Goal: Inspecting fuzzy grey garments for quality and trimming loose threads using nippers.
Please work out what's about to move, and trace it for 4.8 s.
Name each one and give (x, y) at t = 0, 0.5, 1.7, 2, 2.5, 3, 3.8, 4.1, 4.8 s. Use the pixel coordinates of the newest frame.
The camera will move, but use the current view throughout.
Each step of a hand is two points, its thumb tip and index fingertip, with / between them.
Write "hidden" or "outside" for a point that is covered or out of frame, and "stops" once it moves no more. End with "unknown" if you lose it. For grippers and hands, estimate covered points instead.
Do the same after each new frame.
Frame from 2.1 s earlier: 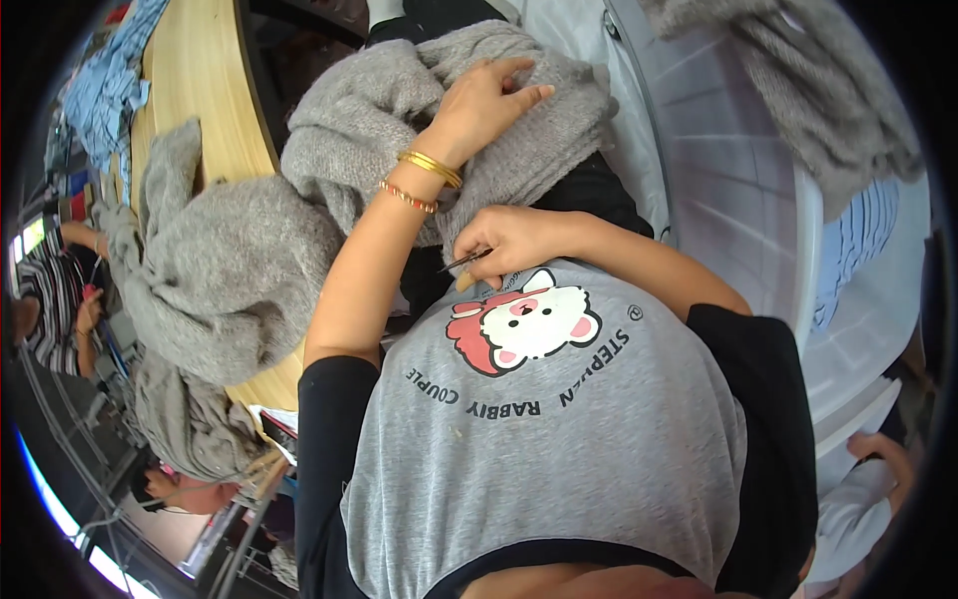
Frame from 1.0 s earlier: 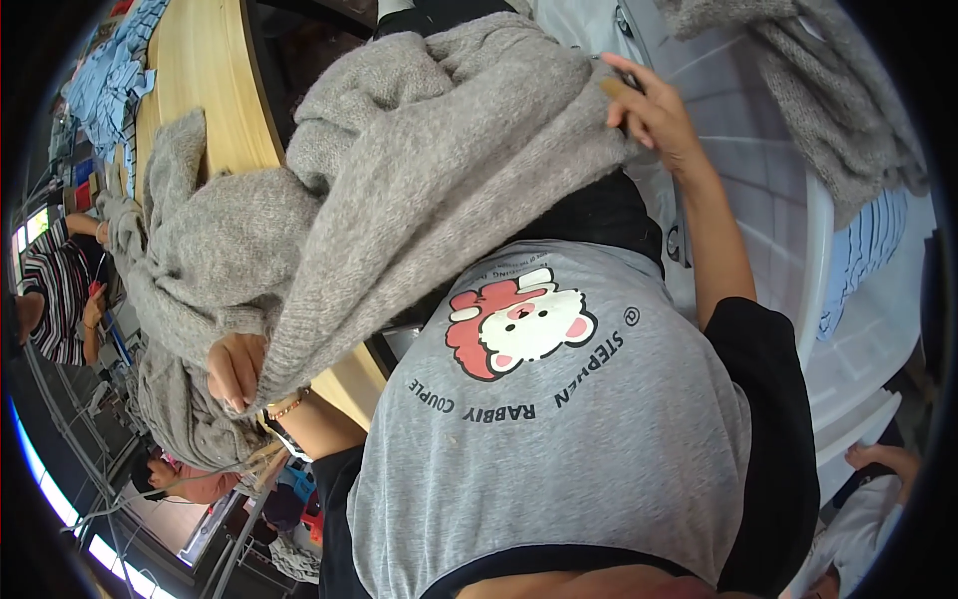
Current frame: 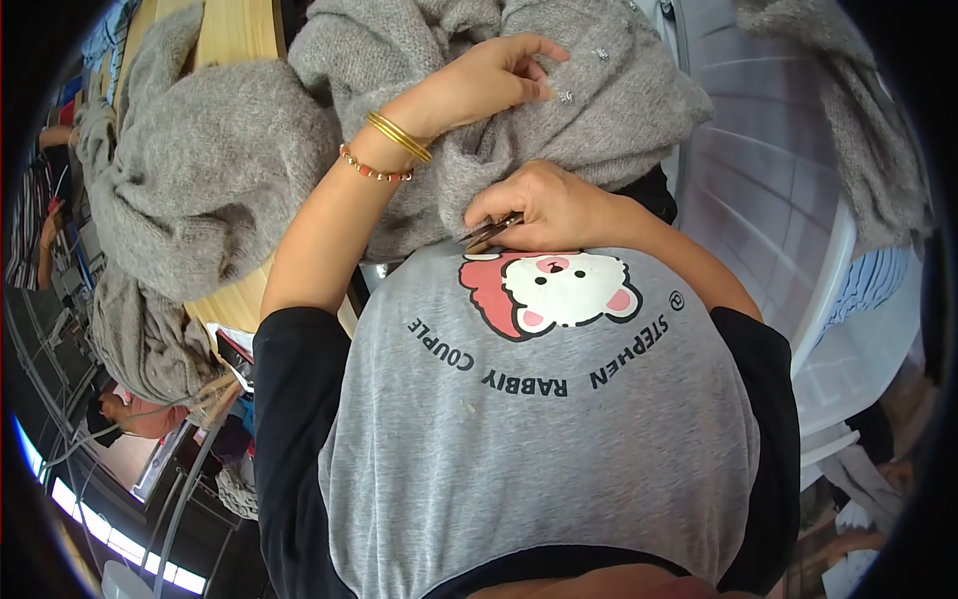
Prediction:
black thread nippers: (491, 231) (430, 255) (479, 148) (481, 157) (484, 160) (516, 164) (468, 59) (464, 60) (477, 104)
fuzzy grey cardigan: (501, 120) (441, 119) (417, 141) (443, 129) (458, 126) (466, 123) (442, 147) (441, 150) (446, 142)
left hand: (549, 91)/(568, 66) (351, 88)/(373, 39) (342, 125)/(345, 93) (404, 126)/(396, 108) (400, 108)/(396, 95) (438, 69)/(431, 64) (408, 47)/(419, 54) (418, 49)/(429, 56) (425, 17)/(426, 20)
right hand: (487, 248)/(479, 228) (431, 272)/(414, 259) (473, 162)/(437, 147) (473, 173)/(441, 158) (475, 174)/(444, 159) (504, 181)/(461, 162) (466, 69)/(442, 40) (458, 71)/(440, 44) (476, 115)/(465, 80)

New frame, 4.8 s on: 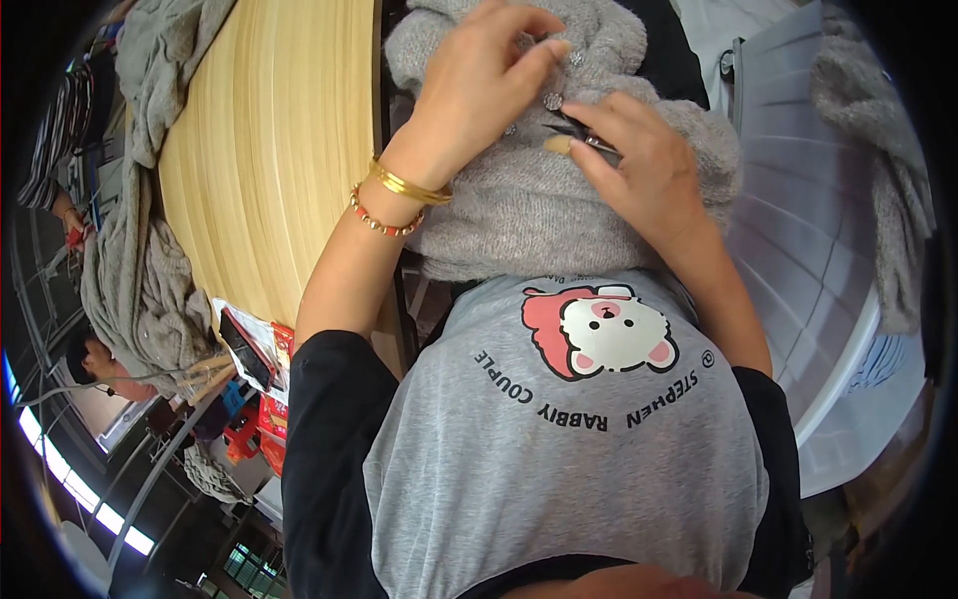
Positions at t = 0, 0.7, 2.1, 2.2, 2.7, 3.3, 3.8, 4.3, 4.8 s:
black thread nippers: (584, 135) (630, 119) (661, 57) (658, 59) (705, 66) (799, 95) (781, 99) (834, 202) hidden
fuzzy grey cardigan: (546, 165) (542, 160) (567, 152) (565, 153) (561, 139) (585, 66) (240, 6) (204, 44) (204, 44)
left hand: (561, 30)/(556, 33) (586, 31)/(579, 37) (614, 19)/(607, 19) (613, 19)/(605, 20) (615, 35)/(594, 35) unknown
right hand: (580, 145)/(577, 106) (615, 130)/(604, 94) (655, 66)/(627, 36) (651, 67)/(623, 36) (695, 71)/(681, 42) (808, 103)/(797, 71) (784, 121)/(776, 105) (813, 200)/(800, 165) unknown

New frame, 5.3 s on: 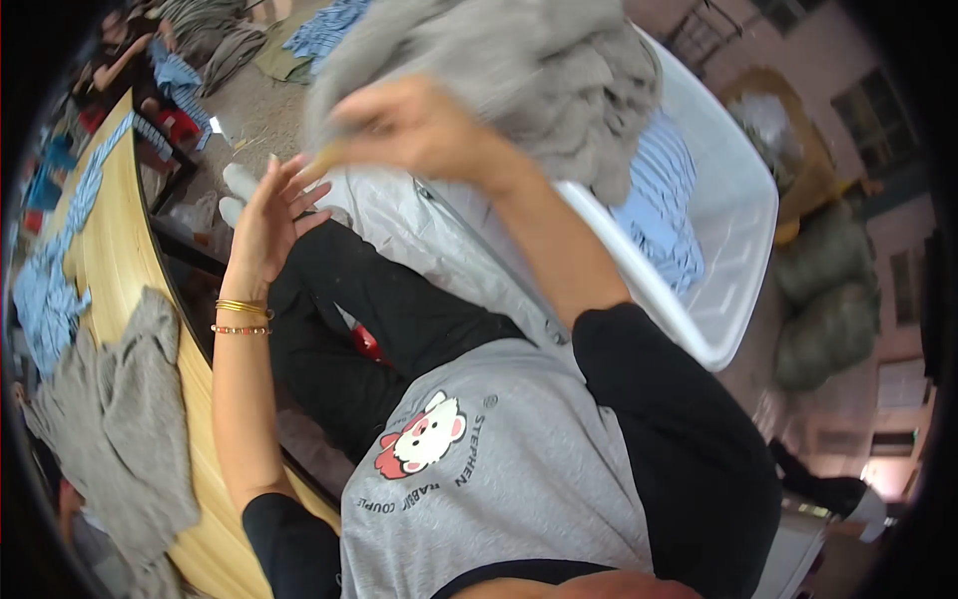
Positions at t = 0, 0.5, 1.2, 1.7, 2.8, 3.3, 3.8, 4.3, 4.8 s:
black thread nippers: (364, 129) (329, 429) (442, 240) (446, 208) (406, 381) (456, 232) (422, 239) (467, 297) (459, 305)
fuzzy grey cardigan: (472, 75) (361, 252) (363, 271) (399, 288) (330, 365) (331, 364) (341, 381) (341, 385) (341, 395)
left hand: (274, 162)/(313, 159) (256, 275)/(273, 248) (255, 424)/(262, 390) (370, 430)/(365, 425) (158, 464)/(162, 436) (414, 348)/(412, 332) (419, 343)/(417, 335) (435, 314)/(429, 302) (422, 307)/(424, 313)
right hand: (338, 160)/(342, 150) (351, 442)/(335, 436) (420, 259)/(403, 270) (422, 217)/(430, 193) (411, 404)/(367, 408) (441, 243)/(429, 236) (406, 248)/(402, 238) (467, 307)/(458, 292) (456, 315)/(440, 302)

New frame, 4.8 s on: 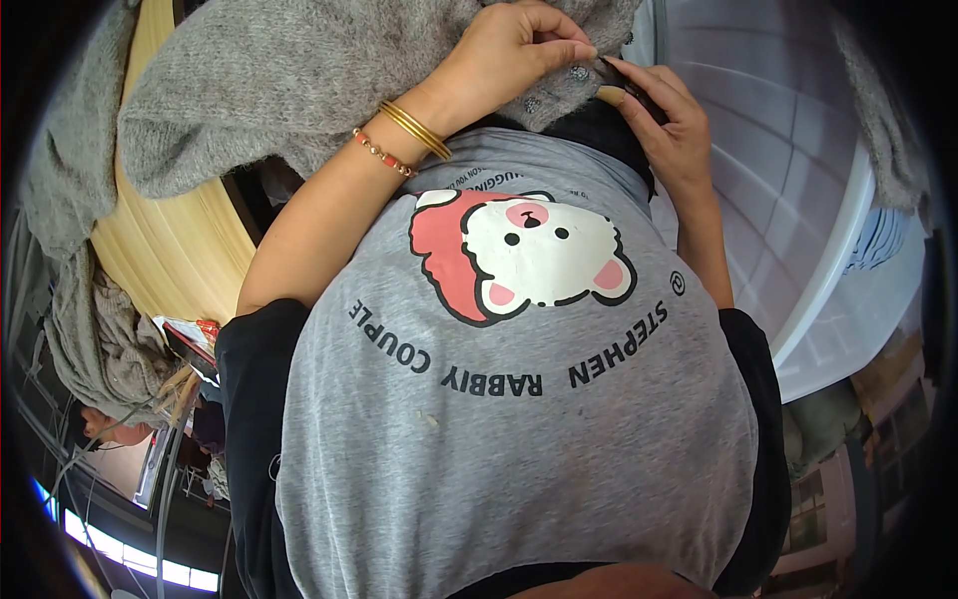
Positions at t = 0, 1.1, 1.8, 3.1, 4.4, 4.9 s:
black thread nippers: (635, 90) (666, 71) (675, 37) (662, 52) (688, 57) (690, 59)
fuzzy grey cardigan: (367, 75) (372, 42) (378, 20) (375, 12) (382, 17) (380, 27)
left hand: (591, 48)/(581, 54) (633, 45)/(612, 12) outside (647, 1)/outside (658, 7)/(636, 5) (675, 12)/(657, 6)
right hand: (618, 95)/(612, 61) (655, 80)/(652, 54) (667, 57)/(658, 16) (654, 62)/(652, 30) (673, 65)/(678, 21) (685, 70)/(678, 26)

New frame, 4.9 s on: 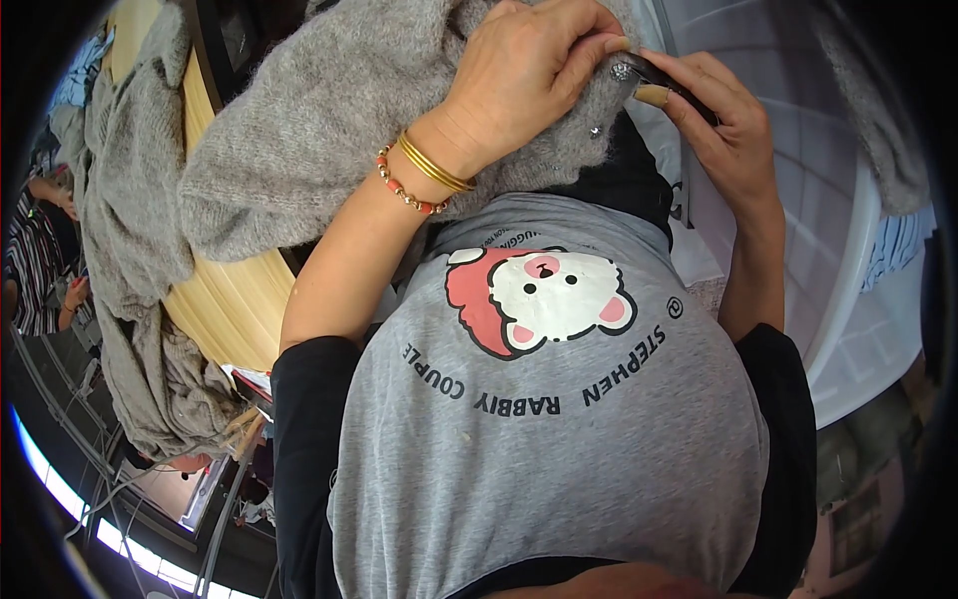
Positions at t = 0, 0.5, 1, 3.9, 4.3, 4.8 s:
black thread nippers: (666, 82) (661, 80) (651, 94) outside hidden (452, 306)
fuzzy grey cardigan: (389, 112) (377, 114) (382, 134) (105, 270) stops
left hand: (628, 39)/(613, 39) (633, 35)/(618, 34) (568, 121)/(567, 105) unknown
right hand: (665, 96)/(645, 51) (659, 89)/(641, 51) (635, 107)/(626, 87) unknown

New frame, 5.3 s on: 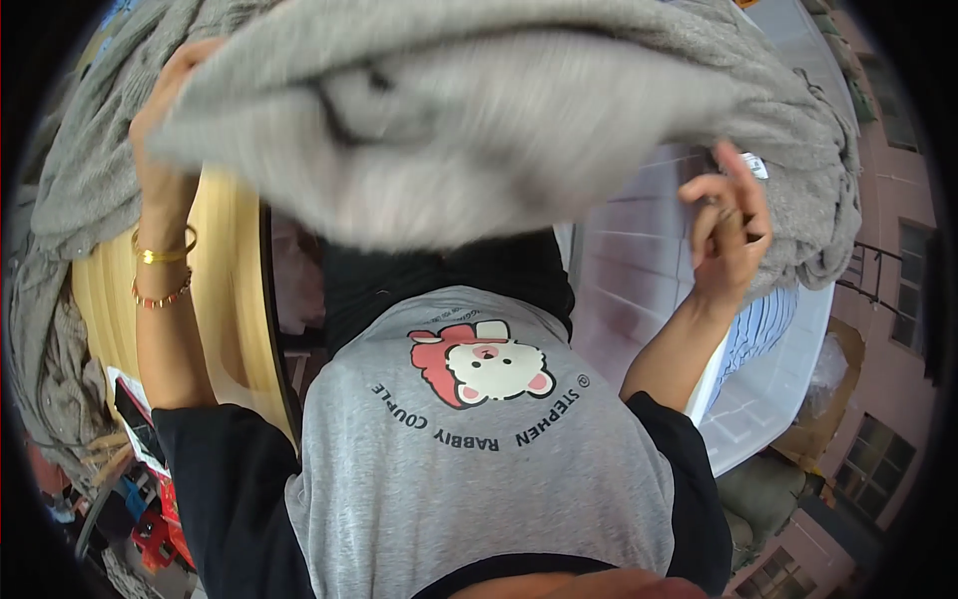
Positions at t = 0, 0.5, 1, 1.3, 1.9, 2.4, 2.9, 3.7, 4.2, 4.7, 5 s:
black thread nippers: (726, 222) (607, 160) (622, 157) (597, 140) (637, 179) (646, 185) (671, 140) (647, 138) (645, 132) (663, 136) (670, 139)
fuzzy grey cardigan: (464, 120) (481, 155) (508, 141) (508, 156) (523, 178) (536, 172) (537, 181) (532, 171) (525, 163) stops
left hand: (221, 101)/(238, 69) (347, 209)/(343, 196) (479, 246)/(485, 222) (468, 282)/(472, 262) (544, 151)/(542, 153) (579, 140)/(578, 137) (573, 129)/(585, 143) (557, 134)/(554, 130) (554, 146)/(556, 126) (543, 145)/(556, 130) (552, 139)/(556, 122)
right hand: (719, 201)/(711, 147) (585, 154)/(592, 114) (593, 146)/(608, 110) (578, 140)/(598, 105) (603, 176)/(609, 149) (619, 179)/(630, 141) (648, 130)/(645, 133) (625, 132)/(627, 124) (625, 129)/(622, 123) (636, 130)/(634, 123) (642, 133)/(640, 120)

